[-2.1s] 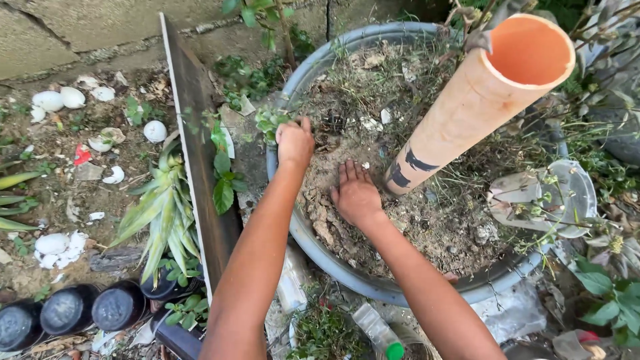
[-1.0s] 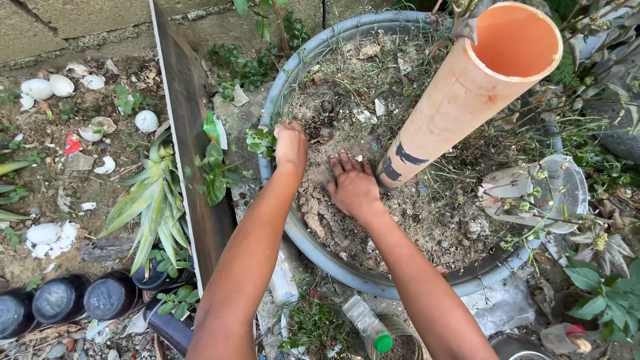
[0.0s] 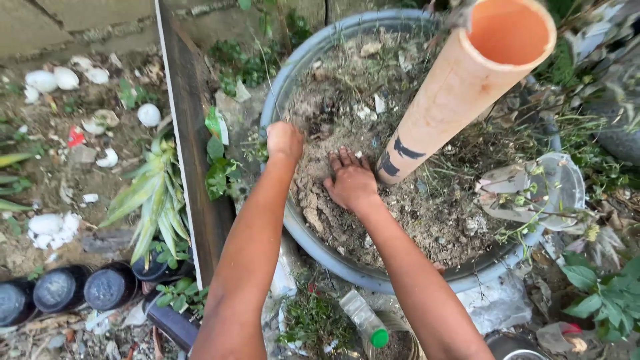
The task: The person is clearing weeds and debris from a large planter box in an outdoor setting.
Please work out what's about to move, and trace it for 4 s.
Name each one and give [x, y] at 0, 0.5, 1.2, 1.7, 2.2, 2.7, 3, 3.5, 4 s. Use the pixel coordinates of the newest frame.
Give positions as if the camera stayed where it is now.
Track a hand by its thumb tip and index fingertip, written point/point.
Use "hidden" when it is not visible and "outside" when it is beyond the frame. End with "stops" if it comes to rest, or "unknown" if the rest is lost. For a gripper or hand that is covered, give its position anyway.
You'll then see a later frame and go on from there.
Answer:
small green leafy weed: [256, 150] [249, 159] [248, 200] [320, 322] hidden hidden hidden hidden hidden
left hand: [293, 145]/[290, 145] [287, 157]/[285, 157] [244, 223]/[240, 226] [296, 336]/[298, 338] [341, 286]/[325, 281] [308, 156]/[307, 132] [310, 144]/[299, 128] [299, 142]/[293, 132] [266, 145]/[265, 140]
right hand: [327, 177]/[335, 152] [328, 178]/[335, 155] [322, 179]/[330, 152] [333, 185]/[335, 157] [336, 181]/[336, 157] [335, 187]/[341, 161] stops

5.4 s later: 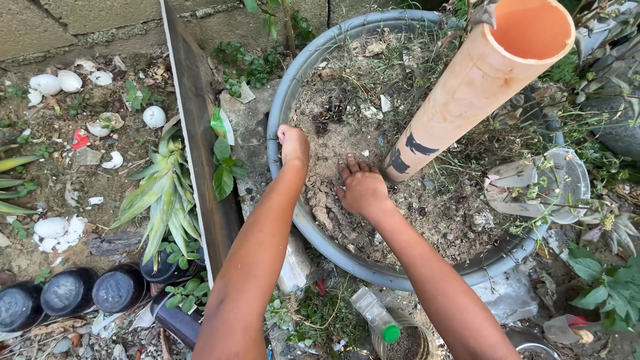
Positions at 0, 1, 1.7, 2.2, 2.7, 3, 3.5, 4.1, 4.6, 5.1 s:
handful of dry weeds and debris: hidden hidden hidden [352, 130] [301, 92] [317, 68] [341, 70] [373, 111] hidden hidden
left hand: [287, 151]/[287, 148] [274, 225]/[271, 218] [360, 144]/[350, 133] [352, 141]/[358, 136] [301, 96]/[306, 92] [320, 78]/[318, 70] [340, 68]/[338, 70] [374, 111]/[376, 89] [395, 101]/[392, 97] [384, 111]/[383, 103]
right hand: [340, 189]/[343, 163] [333, 190]/[339, 166] [347, 190]/[355, 168] [347, 193]/[354, 182] [337, 184]/[353, 154] [335, 187]/[354, 158] [341, 187]/[357, 159] [341, 190]/[358, 161] [342, 188]/[362, 157] [346, 203]/[366, 171]

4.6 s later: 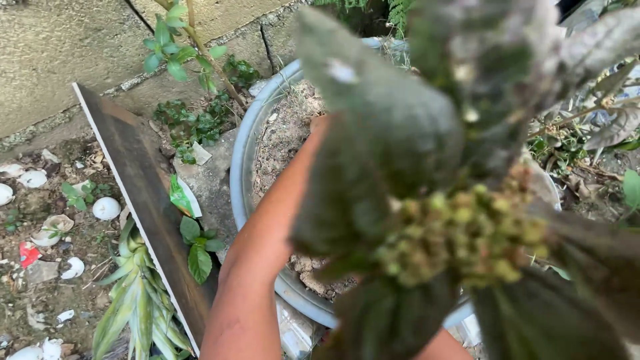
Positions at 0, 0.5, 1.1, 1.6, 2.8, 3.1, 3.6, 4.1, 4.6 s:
handful of dry weeds and debris: hidden hidden hidden hidden [237, 91] [147, 105] [303, 358] hidden hidden
left hand: [351, 133]/[347, 127] [342, 153]/[338, 143] [297, 231]/[297, 215] [318, 207]/[318, 186] [218, 100]/[222, 90] [141, 131]/[142, 113] outside/[315, 351] [303, 303]/[302, 294] [304, 202]/[299, 192]
right hand: [319, 245]/[331, 205] [327, 255]/[340, 215] [336, 271]/[348, 231] [313, 243]/[324, 204] [324, 238]/[332, 202] [325, 238]/[333, 200] [325, 221]/[324, 200] [309, 239]/[331, 185] [312, 236]/[330, 183]

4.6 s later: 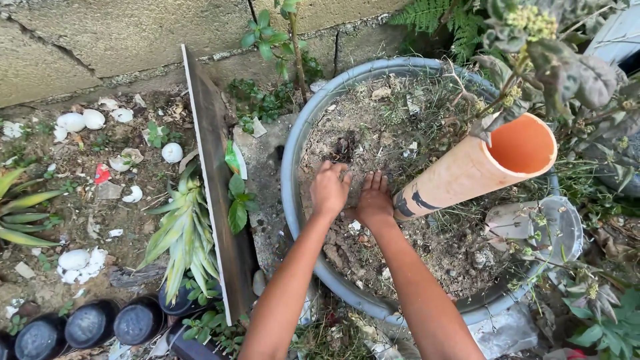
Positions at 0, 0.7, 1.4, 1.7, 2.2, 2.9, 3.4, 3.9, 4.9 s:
tuft of thin grassy weeds: hidden [401, 102] [401, 102] [401, 102] [401, 102] [401, 102] [409, 98] [423, 96] [394, 111]
left hand: [349, 178]/[347, 169] [346, 173]/[348, 173] [358, 99]/[362, 84] [356, 97]/[355, 94] [316, 83]/[316, 84] [419, 122]/[409, 92] [404, 118]/[400, 121] [410, 114]/[405, 121] [377, 133]/[376, 134]
right hand: [344, 214]/[373, 173] [346, 216]/[372, 173] [346, 217]/[377, 176] [350, 217]/[378, 176] [347, 218]/[377, 176] [363, 206]/[372, 183] [368, 213]/[372, 183] [359, 208]/[376, 177] [353, 219]/[382, 178]

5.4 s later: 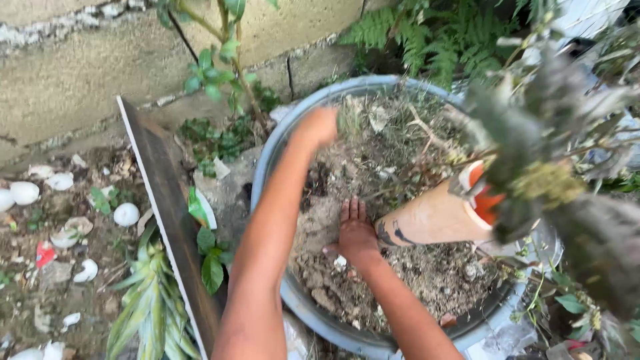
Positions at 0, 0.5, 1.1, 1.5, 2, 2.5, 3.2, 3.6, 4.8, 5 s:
tall weed with dark leaves and seed clusters: [520, 160] [520, 160] [520, 160] [520, 160] [520, 160] [520, 160] [520, 160] [520, 160] [420, 106] [429, 113]
tuft of thin grassy weeds: [346, 120] [370, 123] outside outside hidden hidden hidden hidden hidden hidden
left hand: [330, 127]/[333, 121] [366, 125]/[356, 128] outside outside outside outside/[367, 344] [388, 296]/[387, 274] [379, 292]/[379, 272] [419, 256]/[406, 231] [418, 255]/[404, 230]
right hand: [324, 254]/[348, 203] [329, 252]/[351, 202] [328, 262]/[351, 215] [381, 324]/[375, 305] [394, 327]/[401, 321] [417, 310]/[413, 288] [429, 225]/[434, 200] [428, 231]/[424, 229] [407, 211]/[406, 207] [417, 229]/[410, 220]

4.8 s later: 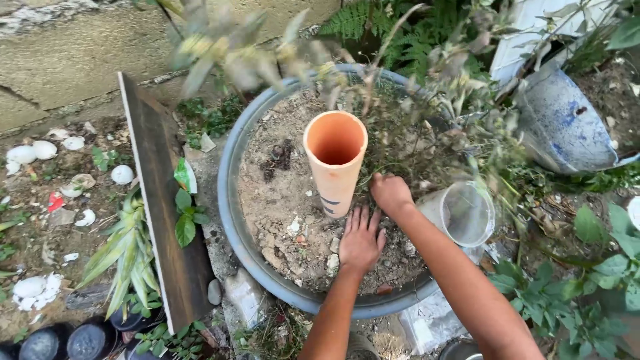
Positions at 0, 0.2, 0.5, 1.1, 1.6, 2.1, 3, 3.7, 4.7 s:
clear plastic cup: [458, 213] [458, 213] [461, 207] [531, 206] [504, 218] stops
tall weed with dark leaves and seed clusters: [385, 90] [386, 95] [386, 95] [386, 95] [386, 95] [388, 116] [426, 173] [426, 216] [411, 87]
left hand: [384, 230]/[375, 208] [383, 229]/[374, 207] [388, 229]/[378, 204] [429, 251]/[411, 250] [365, 242]/[354, 217] [373, 238]/[358, 210] [358, 221]/[341, 203] [380, 260]/[382, 244] [389, 276]/[395, 261]
right hand: [381, 191]/[381, 188] [381, 204]/[376, 196] [439, 236]/[458, 220] [535, 254]/[553, 238] [364, 209]/[354, 190] [374, 200]/[376, 192] [398, 232]/[406, 242] [382, 308]/[395, 302] [370, 165]/[395, 137]

